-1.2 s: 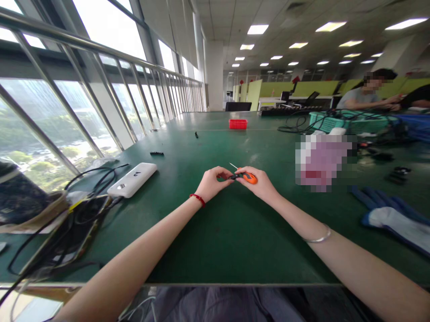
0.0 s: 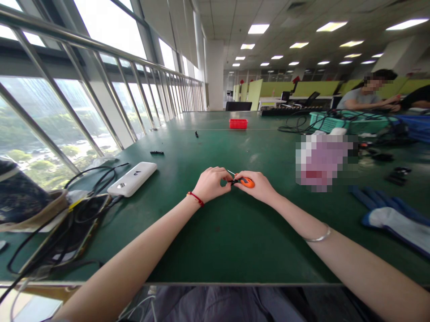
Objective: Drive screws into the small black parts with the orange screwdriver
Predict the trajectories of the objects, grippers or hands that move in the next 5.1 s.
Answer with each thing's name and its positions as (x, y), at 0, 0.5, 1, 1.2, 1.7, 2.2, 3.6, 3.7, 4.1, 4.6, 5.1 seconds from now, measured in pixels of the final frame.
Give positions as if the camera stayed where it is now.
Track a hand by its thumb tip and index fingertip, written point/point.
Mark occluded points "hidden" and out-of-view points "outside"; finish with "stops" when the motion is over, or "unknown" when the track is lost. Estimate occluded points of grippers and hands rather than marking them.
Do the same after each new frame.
orange screwdriver: (245, 182) (246, 181) (245, 183) (245, 182) (242, 185) (244, 184) (255, 173) (254, 174) stops
small black plastic part: (233, 182) (234, 181) (233, 183) (232, 183) (230, 183) (230, 183) (223, 177) (212, 169) (167, 172) stops
left hand: (228, 184)/(230, 183) (230, 185)/(232, 182) (230, 184)/(228, 183) (224, 182)/(225, 181) (224, 182)/(226, 181) (224, 182)/(227, 181) (222, 179)/(223, 179) (213, 171)/(213, 172) (168, 170)/(164, 171) (165, 170)/(159, 172) (166, 172)/(161, 171)
right hand: (236, 185)/(235, 182) (237, 184)/(236, 182) (237, 186)/(235, 183) (235, 186)/(235, 183) (238, 184)/(229, 180) (237, 185)/(228, 180) (246, 174)/(243, 173) (246, 175)/(242, 174) (245, 177)/(241, 176) stops

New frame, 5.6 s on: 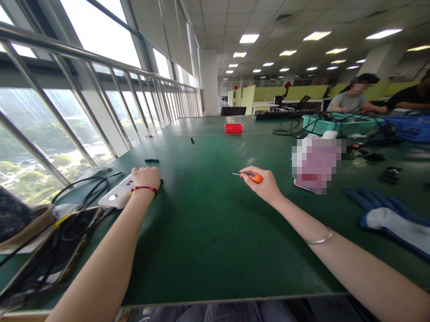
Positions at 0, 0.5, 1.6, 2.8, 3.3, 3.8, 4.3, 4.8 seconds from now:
orange screwdriver: (253, 177) (249, 176) (241, 185) (239, 187) stops
small black plastic part: (161, 182) hidden (228, 190) stops
right hand: (243, 176)/(239, 175) (243, 178)/(240, 174) (238, 188)/(231, 183) (236, 193)/(232, 191) stops

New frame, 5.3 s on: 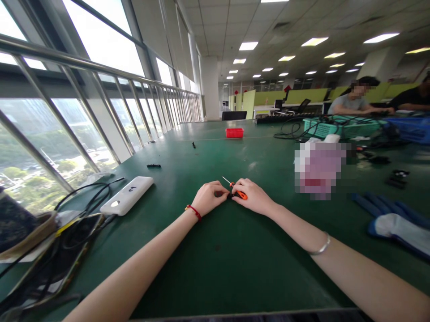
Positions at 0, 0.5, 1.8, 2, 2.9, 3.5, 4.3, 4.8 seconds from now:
orange screwdriver: (239, 192) (239, 193) (239, 193) (240, 193) (241, 192) (241, 191) (267, 176) (262, 178)
right hand: (234, 198)/(233, 197) (234, 198)/(234, 197) (235, 198)/(234, 197) (235, 199)/(234, 197) (236, 198)/(235, 197) (236, 198)/(236, 197) (264, 166)/(269, 177) (258, 170)/(262, 180)

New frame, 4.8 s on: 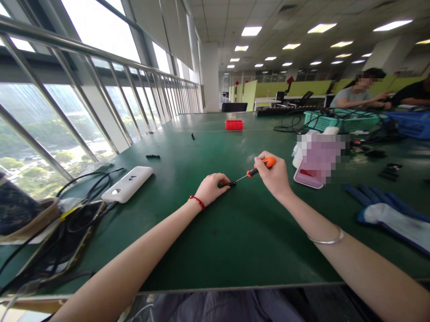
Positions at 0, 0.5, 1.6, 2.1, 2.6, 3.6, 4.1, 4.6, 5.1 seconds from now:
orange screwdriver: (259, 167) (259, 166) (240, 152) (241, 152) (243, 152) (241, 153) (242, 153) (237, 152) (234, 151)
right hand: (256, 159)/(259, 169) (253, 164)/(257, 160) (232, 151)/(239, 152) (235, 141)/(240, 145) (239, 146)/(238, 145) (236, 147)/(237, 150) (235, 145)/(240, 151) (232, 156)/(235, 151) (231, 148)/(231, 150)

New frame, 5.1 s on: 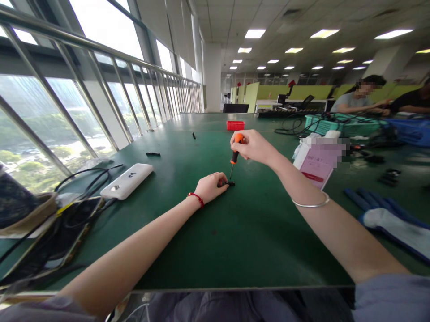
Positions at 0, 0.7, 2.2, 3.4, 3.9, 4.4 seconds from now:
orange screwdriver: (236, 151) (235, 152) (234, 152) (233, 154) (231, 154) (247, 174)
right hand: (233, 148)/(234, 149) (231, 149)/(231, 151) (228, 150)/(231, 149) (225, 152)/(229, 149) (221, 154)/(229, 159) (237, 173)/(236, 171)

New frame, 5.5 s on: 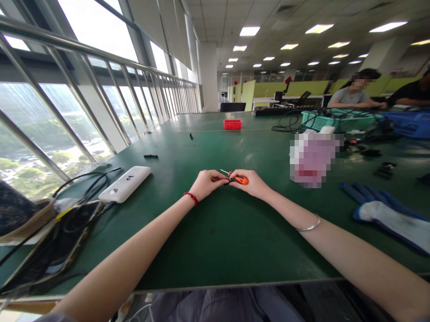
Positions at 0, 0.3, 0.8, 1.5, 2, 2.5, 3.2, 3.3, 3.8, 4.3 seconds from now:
orange screwdriver: (239, 179) (239, 179) (237, 179) (239, 179) (242, 182) (247, 175) (245, 177) stops
small black plastic part: (228, 181) (228, 181) (227, 180) (227, 181) (228, 184) (211, 173) (157, 176) stops
left hand: (228, 181)/(228, 181) (227, 181)/(228, 183) (222, 181)/(223, 180) (226, 184)/(227, 180) (230, 187)/(229, 186) (210, 177)/(210, 177) (158, 171)/(152, 171) stops
right hand: (231, 185)/(230, 181) (230, 185)/(230, 181) (230, 184)/(231, 181) (233, 181)/(232, 179) (235, 186)/(234, 184) (241, 178)/(239, 177) (241, 181)/(237, 180) (240, 181)/(237, 180) (240, 182)/(237, 180) (237, 181)/(236, 179)

